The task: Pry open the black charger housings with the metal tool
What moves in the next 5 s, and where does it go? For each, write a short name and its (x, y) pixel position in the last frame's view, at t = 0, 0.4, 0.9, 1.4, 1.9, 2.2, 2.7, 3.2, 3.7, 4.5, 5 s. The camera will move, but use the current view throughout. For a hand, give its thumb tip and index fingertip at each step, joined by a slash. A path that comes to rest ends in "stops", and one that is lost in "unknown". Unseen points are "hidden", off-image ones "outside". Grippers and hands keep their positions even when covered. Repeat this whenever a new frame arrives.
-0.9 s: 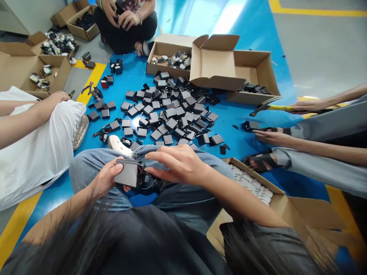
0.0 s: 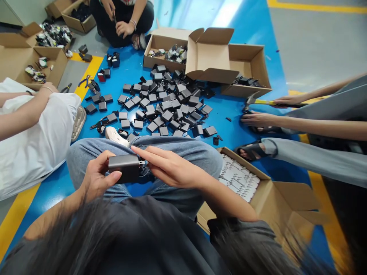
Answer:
dark gray charger housing: (124, 168) (125, 167) (125, 166) (125, 166) (125, 167) (125, 167) (123, 163) (123, 160) (119, 160) (120, 157) (113, 156)
slim metal prying tool: hidden hidden hidden hidden hidden hidden (171, 156) (153, 151) (140, 151) (136, 155) (140, 147)
left hand: (123, 170)/(116, 167) (123, 173)/(116, 165) (126, 173)/(117, 164) (123, 172)/(115, 164) (124, 171)/(118, 165) (124, 170)/(118, 164) (121, 166)/(115, 164) (121, 163)/(115, 162) (117, 160)/(111, 161) (118, 158)/(117, 154) (108, 149)/(108, 148)
right hand: (149, 164)/(130, 148) (149, 167)/(129, 148) (149, 168)/(129, 146) (147, 167)/(128, 147) (147, 166)/(128, 148) (145, 165)/(127, 148) (140, 159)/(124, 143) (143, 156)/(147, 154) (139, 152)/(147, 153) (135, 157)/(140, 161) (143, 148)/(146, 152)

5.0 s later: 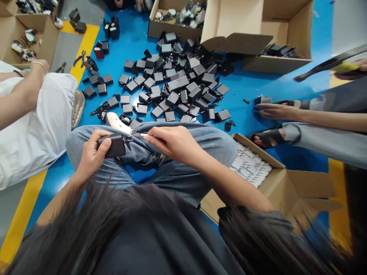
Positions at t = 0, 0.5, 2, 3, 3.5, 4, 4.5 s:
dark gray charger housing: (114, 145) (126, 129) hidden hidden hidden hidden hidden
slim metal prying tool: (143, 135) (162, 113) (157, 97) (158, 100) stops
left hand: (107, 138)/(108, 137) (128, 126)/(124, 121) (156, 97)/(157, 101) (156, 92)/(156, 92) (157, 93)/(157, 93) (155, 90)/(157, 96) (153, 90)/(158, 96)
right hand: (147, 136)/(150, 140) (158, 114)/(158, 116) (164, 100)/(156, 116) (159, 103)/(157, 109) (165, 98)/(156, 113) (164, 99)/(154, 114) (161, 103)/(159, 116)

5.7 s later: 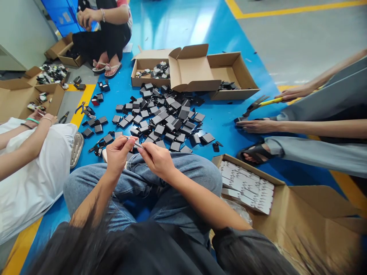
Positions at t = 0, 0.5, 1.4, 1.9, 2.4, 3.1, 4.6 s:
left hand: (134, 139)/(135, 144) (132, 142)/(135, 147) (136, 144)/(138, 147) (139, 144)/(140, 149) (138, 146)/(138, 154) (136, 142)/(138, 150) (132, 138)/(135, 143)
right hand: (139, 149)/(140, 153) (138, 151)/(141, 161) (139, 151)/(140, 160) (140, 150)/(139, 151) (138, 152)/(139, 159) (141, 150)/(137, 150) (140, 148)/(139, 150)

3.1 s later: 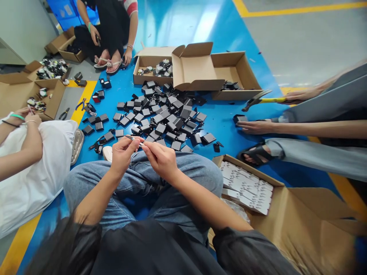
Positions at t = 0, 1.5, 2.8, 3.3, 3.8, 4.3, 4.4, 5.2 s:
slim metal prying tool: (141, 144) (140, 142) (150, 134) (152, 146) (154, 158) (155, 158) (156, 158) (182, 167)
charger housing with loose black cap: hidden hidden hidden (108, 135) (125, 158) (134, 162) (134, 161) (133, 164)
left hand: (139, 140)/(140, 148) (135, 136)/(137, 141) (141, 144)/(138, 140) (113, 138)/(110, 128) (121, 157)/(124, 150) (126, 165)/(137, 155) (130, 173)/(137, 156) (140, 176)/(132, 151)
right hand: (144, 147)/(139, 148) (142, 146)/(141, 148) (151, 138)/(151, 138) (150, 137)/(144, 129) (137, 165)/(134, 147) (139, 157)/(136, 152) (140, 156)/(137, 151) (156, 167)/(148, 167)

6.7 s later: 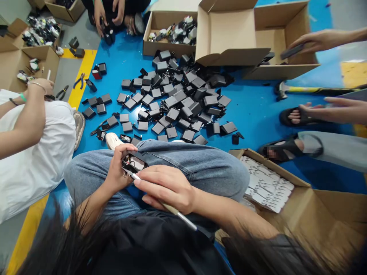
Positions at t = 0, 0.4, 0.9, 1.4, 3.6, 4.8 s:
slim metal prying tool: (165, 204) (180, 189) (176, 189) (179, 185) (113, 97) (156, 140)
dark gray charger housing: (107, 99) (107, 99) (107, 99) (107, 99) (110, 104) (143, 144)
left hand: (142, 168)/(133, 150) (148, 177)/(139, 151) (148, 174)/(142, 152) (142, 171)/(144, 154) unknown
right hand: (143, 196)/(136, 186) (155, 175)/(149, 173) (152, 174)/(146, 171) (153, 172)/(148, 170) (108, 104)/(109, 100) (145, 154)/(142, 131)

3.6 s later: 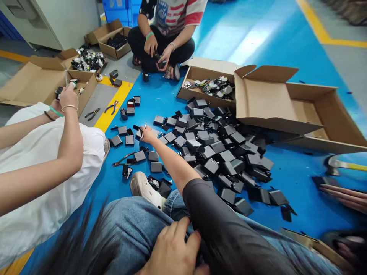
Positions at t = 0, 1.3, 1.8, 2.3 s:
slim metal prying tool: (144, 128) (231, 226) (213, 208) (209, 210)
dark gray charger housing: (139, 134) (205, 219) (195, 204) (190, 208)
right hand: (137, 134)/(138, 129) (209, 239)/(211, 206) (196, 218)/(197, 194) (193, 224)/(193, 197)

